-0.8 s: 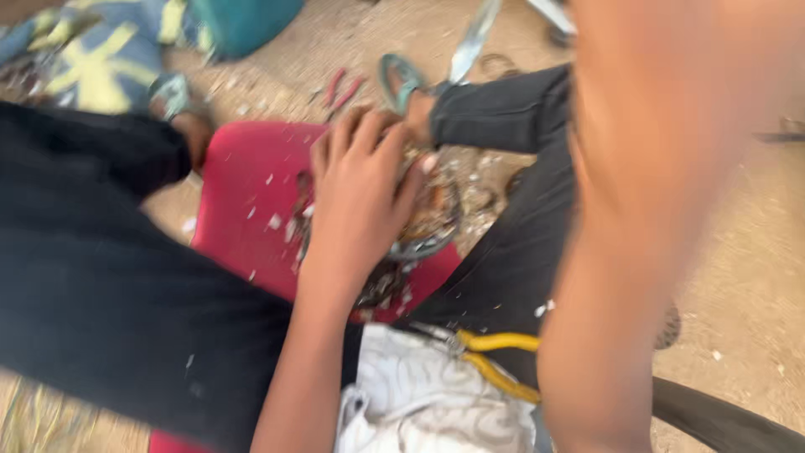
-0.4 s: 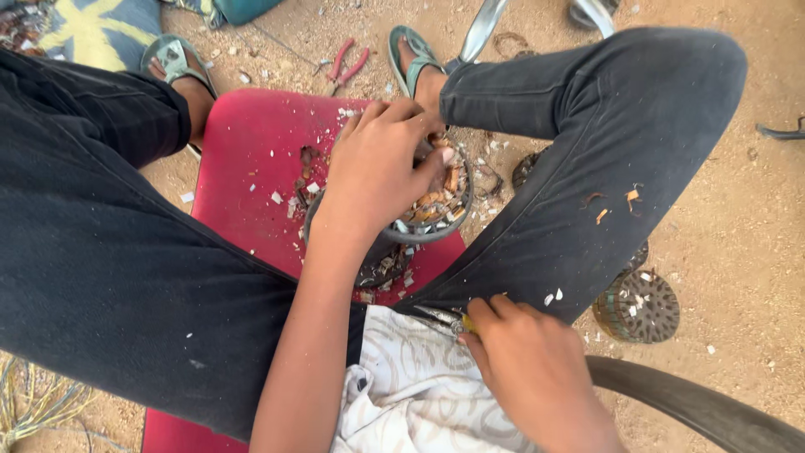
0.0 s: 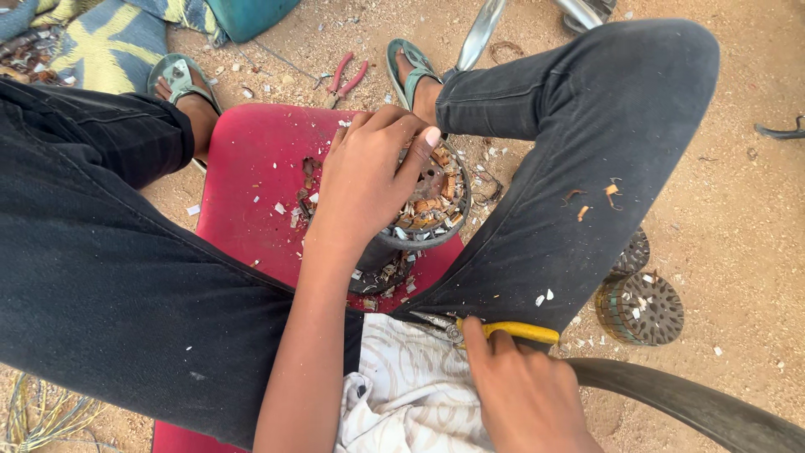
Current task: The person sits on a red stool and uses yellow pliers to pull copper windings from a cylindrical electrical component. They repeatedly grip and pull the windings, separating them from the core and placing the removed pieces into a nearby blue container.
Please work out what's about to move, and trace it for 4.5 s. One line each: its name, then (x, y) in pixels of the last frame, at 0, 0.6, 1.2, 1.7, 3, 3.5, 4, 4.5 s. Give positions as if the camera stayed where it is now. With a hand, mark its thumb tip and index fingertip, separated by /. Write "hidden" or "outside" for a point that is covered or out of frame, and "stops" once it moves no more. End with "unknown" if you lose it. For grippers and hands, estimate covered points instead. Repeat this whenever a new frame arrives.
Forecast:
yellow-handled pliers: (478, 330) (458, 326) (482, 312) (504, 269) (475, 293) (500, 273) (498, 278) (497, 264)
cylindrical motor stator with copper windings: (415, 201) (404, 184) (383, 194) (387, 200) (367, 254) (389, 213) (382, 214) (381, 218)
left hand: (432, 136)/(422, 134) (393, 139)/(388, 129) (424, 149)/(416, 135) (420, 149)/(418, 139) (404, 133)/(396, 133) (423, 86)/(375, 88) (390, 111)/(377, 109) (405, 96)/(362, 108)
right hand: (504, 379)/(480, 314) (497, 378)/(472, 337) (491, 344)/(488, 296) (517, 298)/(517, 261) (485, 307)/(485, 275) (511, 287)/(511, 270) (509, 290)/(515, 274) (505, 280)/(506, 263)

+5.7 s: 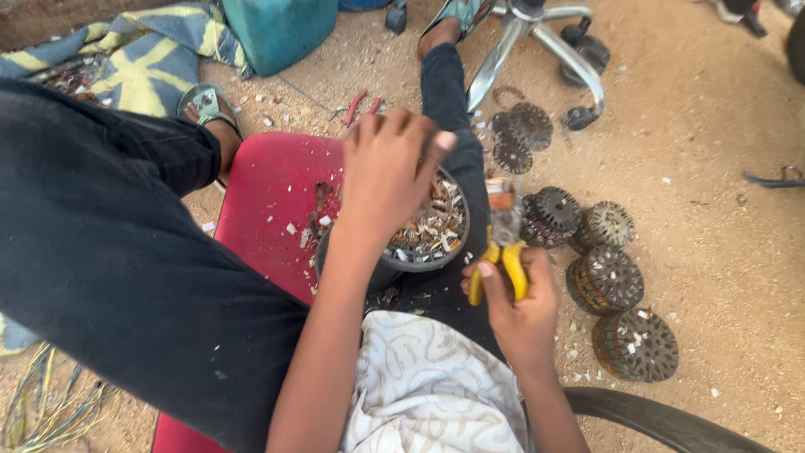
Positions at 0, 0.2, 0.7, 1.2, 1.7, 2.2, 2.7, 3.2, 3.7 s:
yellow-handled pliers: (502, 245) (514, 246) (511, 259) (524, 272) (521, 274) (507, 281) stops
small copper winding piece: (501, 196) (509, 193) (504, 165) (514, 185) (507, 156) (538, 218) (534, 222) (528, 202) (529, 220)
left hand: (451, 140)/(429, 128) (512, 216)/(508, 174) (490, 177)/(484, 162) (494, 203)/(495, 202) (497, 184)/(492, 169) (531, 235)/(522, 229) (530, 216)/(521, 217) (524, 222)/(535, 193) (533, 240)/(534, 217)
right hand: (486, 263)/(499, 261) (497, 265)/(512, 267) (518, 281)/(500, 259) (540, 295)/(503, 271) (520, 298)/(534, 279) (535, 255)/(565, 207) (521, 258)/(537, 225) (580, 223)/(608, 189) (538, 233)/(555, 219)

